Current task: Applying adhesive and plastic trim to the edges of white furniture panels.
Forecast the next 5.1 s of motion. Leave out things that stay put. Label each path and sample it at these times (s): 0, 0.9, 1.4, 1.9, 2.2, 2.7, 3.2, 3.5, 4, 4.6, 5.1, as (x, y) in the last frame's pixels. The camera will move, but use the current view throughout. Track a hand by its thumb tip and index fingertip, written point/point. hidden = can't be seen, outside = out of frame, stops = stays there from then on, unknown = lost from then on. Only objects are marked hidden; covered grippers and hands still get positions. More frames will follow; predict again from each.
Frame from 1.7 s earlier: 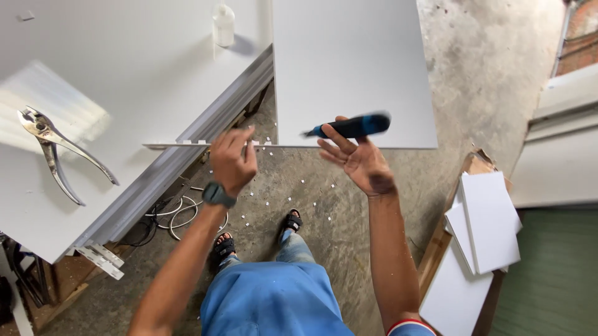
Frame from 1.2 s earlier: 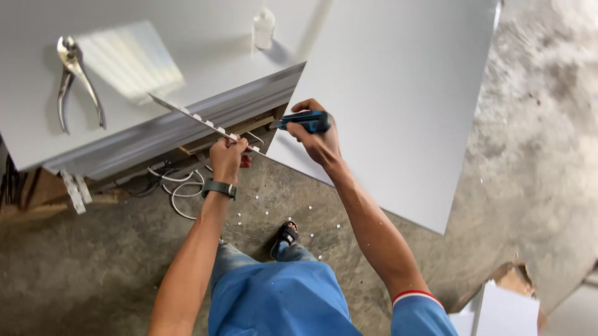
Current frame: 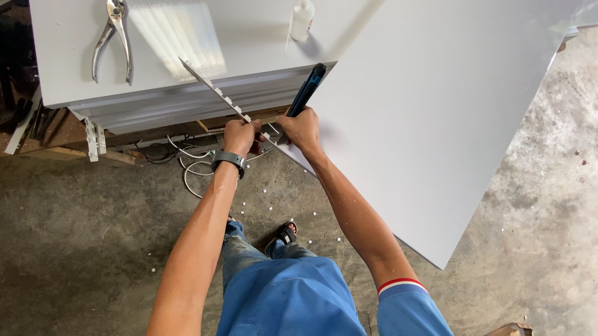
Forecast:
black and blue utility knife: (303, 96) (291, 93) (284, 92) (290, 92) (294, 93) (290, 93) (284, 96) (281, 95) (287, 98) (295, 94) (304, 99)
notched white plastic trim strip: (225, 98) (223, 97) (222, 97) (224, 97) (227, 95) (237, 92) (233, 92) (233, 93) (232, 94) (237, 94) (238, 95)
right hand: (279, 117)/(284, 122) (273, 121)/(280, 124) (272, 120)/(276, 118) (270, 119)/(272, 124) (279, 114)/(282, 115) (275, 119)/(279, 117) (273, 120)/(277, 114) (273, 121)/(275, 116) (275, 122)/(280, 124) (278, 118)/(280, 118) (280, 119)/(283, 122)

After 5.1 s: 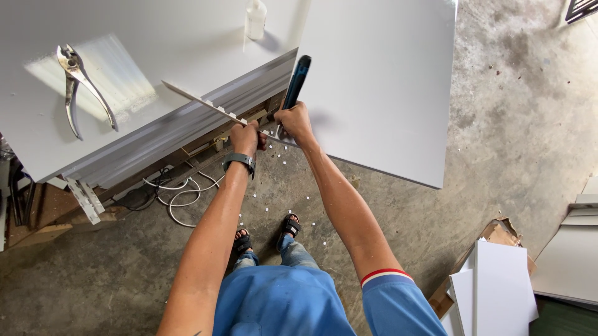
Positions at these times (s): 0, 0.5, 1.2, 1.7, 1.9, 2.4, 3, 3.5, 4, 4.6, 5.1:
black and blue utility knife: (293, 90) (281, 93) (281, 90) (285, 88) (286, 87) (364, 131) (328, 164) (295, 145) (295, 142) (291, 137) (293, 137)
notched white plastic trim strip: (220, 109) (218, 107) (219, 105) (219, 105) (219, 106) (212, 116) (201, 112) stops
left hand: (254, 120)/(257, 127) (252, 120)/(257, 126) (254, 119)/(256, 125) (253, 119)/(256, 125) (253, 119)/(255, 126) (262, 136)/(256, 124) (270, 140)/(279, 117) (273, 138)/(277, 110) (268, 128)/(275, 106) (259, 124)/(278, 106) (260, 130)/(278, 112)
right hand: (276, 115)/(281, 117) (274, 119)/(274, 118) (275, 117)/(276, 117) (276, 117)/(277, 115) (278, 120)/(280, 123) (336, 133)/(331, 136) (334, 147)/(334, 141) (286, 133)/(305, 129) (286, 130)/(308, 119) (285, 131)/(303, 123) (284, 129)/(306, 124)

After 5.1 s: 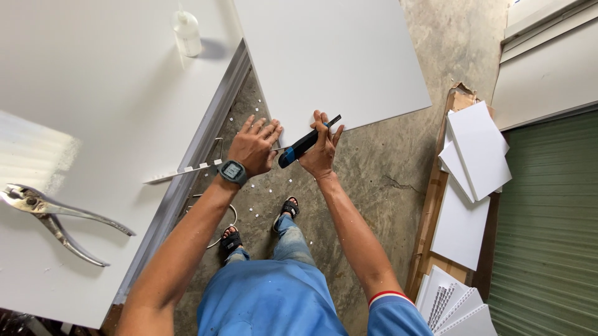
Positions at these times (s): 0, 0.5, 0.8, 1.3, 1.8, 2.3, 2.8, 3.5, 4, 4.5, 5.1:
black and blue utility knife: (305, 144) (311, 145) (309, 143) (306, 145) (305, 146) (305, 143) (304, 142) (345, 143) (321, 82) (272, 94) (332, 40)
notched white plastic trim strip: (209, 164) (223, 160) (225, 164) (220, 154) stops
left hand: (272, 153)/(279, 129) (280, 155)/(274, 154) (278, 152)/(273, 154) (274, 146)/(268, 138) (272, 140)/(282, 120) (273, 143)/(282, 121) (280, 144)/(278, 122) (289, 147)/(277, 127) (298, 151)/(276, 135) (304, 135)/(270, 158) (295, 137)/(267, 159)
right hand: (292, 140)/(311, 126) (295, 148)/(317, 129) (299, 146)/(316, 126) (300, 147)/(309, 128) (301, 149)/(309, 130) (293, 143)/(308, 127) (290, 135)/(309, 124) (329, 128)/(328, 113) (305, 83)/(296, 85) (265, 118)/(263, 107) (329, 68)/(306, 37)

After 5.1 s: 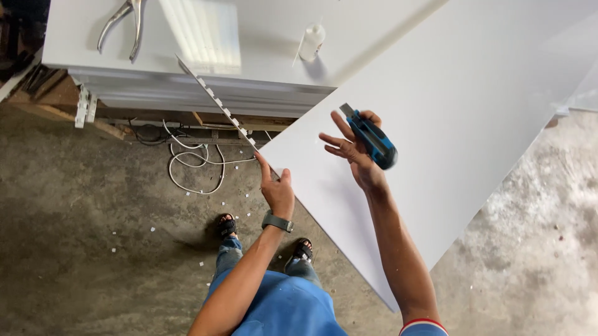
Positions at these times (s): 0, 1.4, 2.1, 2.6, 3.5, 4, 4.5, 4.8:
black and blue utility knife: (369, 136) (352, 171) (347, 171) (354, 164) (374, 143) (379, 164) stops
dark metal tin snips: hidden hidden hidden hidden (10, 11) (10, 11) outside outside
left hand: (286, 169)/(252, 150) (286, 158)/(260, 138) (281, 155)/(251, 137) (242, 132)/(237, 102) (213, 67)/(208, 45) (93, 67)/(84, 53) (78, 65)/(87, 71) (57, 122)/(62, 140)
right hand: (340, 146)/(358, 113) (336, 172)/(344, 151) (331, 174)/(338, 149) (337, 168)/(351, 146) (358, 155)/(385, 142) (332, 171)/(370, 162) (126, 142)/(152, 127) (35, 113)/(63, 98)

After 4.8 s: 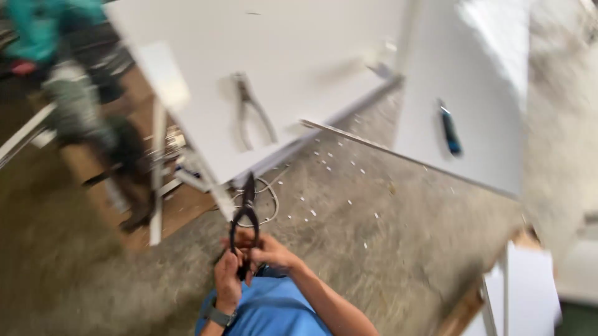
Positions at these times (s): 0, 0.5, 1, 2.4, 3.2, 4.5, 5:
notched white plastic trim strip: (348, 135) (348, 135) (345, 105) (352, 107) (360, 103) (349, 114) (258, 68)
dark metal tin snips: (246, 219) (378, 180) (393, 138) (400, 133) (390, 136) (364, 173) (315, 113)
left hand: (228, 255)/(241, 264) (360, 133)/(371, 105) (367, 118)/(359, 118) (369, 125)/(362, 123) (374, 128)/(369, 124) (369, 141)/(385, 127) (295, 73)/(280, 53)
right hand: (255, 254)/(231, 233) (344, 188)/(335, 179) (357, 147)/(356, 137) (362, 139)/(367, 128) (360, 143)/(360, 138) (345, 184)/(336, 175) (280, 139)/(307, 131)

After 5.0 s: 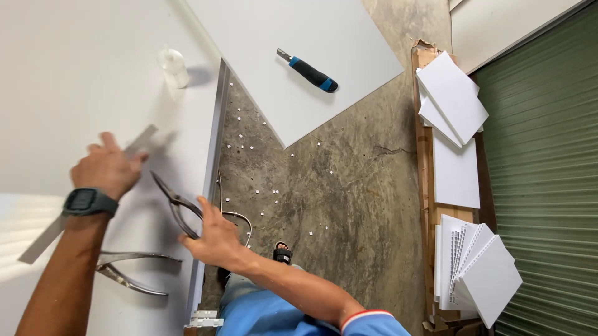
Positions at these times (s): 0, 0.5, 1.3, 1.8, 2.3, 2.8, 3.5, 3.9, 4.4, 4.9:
black and blue utility knife: (309, 72) (309, 72) (309, 72) (309, 72) (309, 72) (309, 72) (309, 72) (307, 70) (310, 68) (328, 163)
notched white plastic trim strip: (92, 191) (55, 203) (48, 172) stops
dark metal tin snips: (183, 208) (129, 192) (135, 183) stops
left hand: (143, 152)/(108, 145) (72, 172)/(66, 168) (269, 158)/(267, 131) (274, 152)/(269, 132) (273, 151)/(268, 133) (270, 155)/(264, 150) (267, 148)/(264, 148) (274, 149)/(271, 146) (276, 145)/(273, 137) (271, 116)/(259, 119)
right hand: (182, 239)/(205, 198) (143, 225)/(168, 178) (278, 147)/(281, 124) (281, 148)/(284, 126) (284, 146)/(285, 127) (295, 147)/(288, 119) (296, 146)/(288, 119) (313, 89)/(321, 61) (317, 79)/(320, 69) (328, 172)/(324, 161)

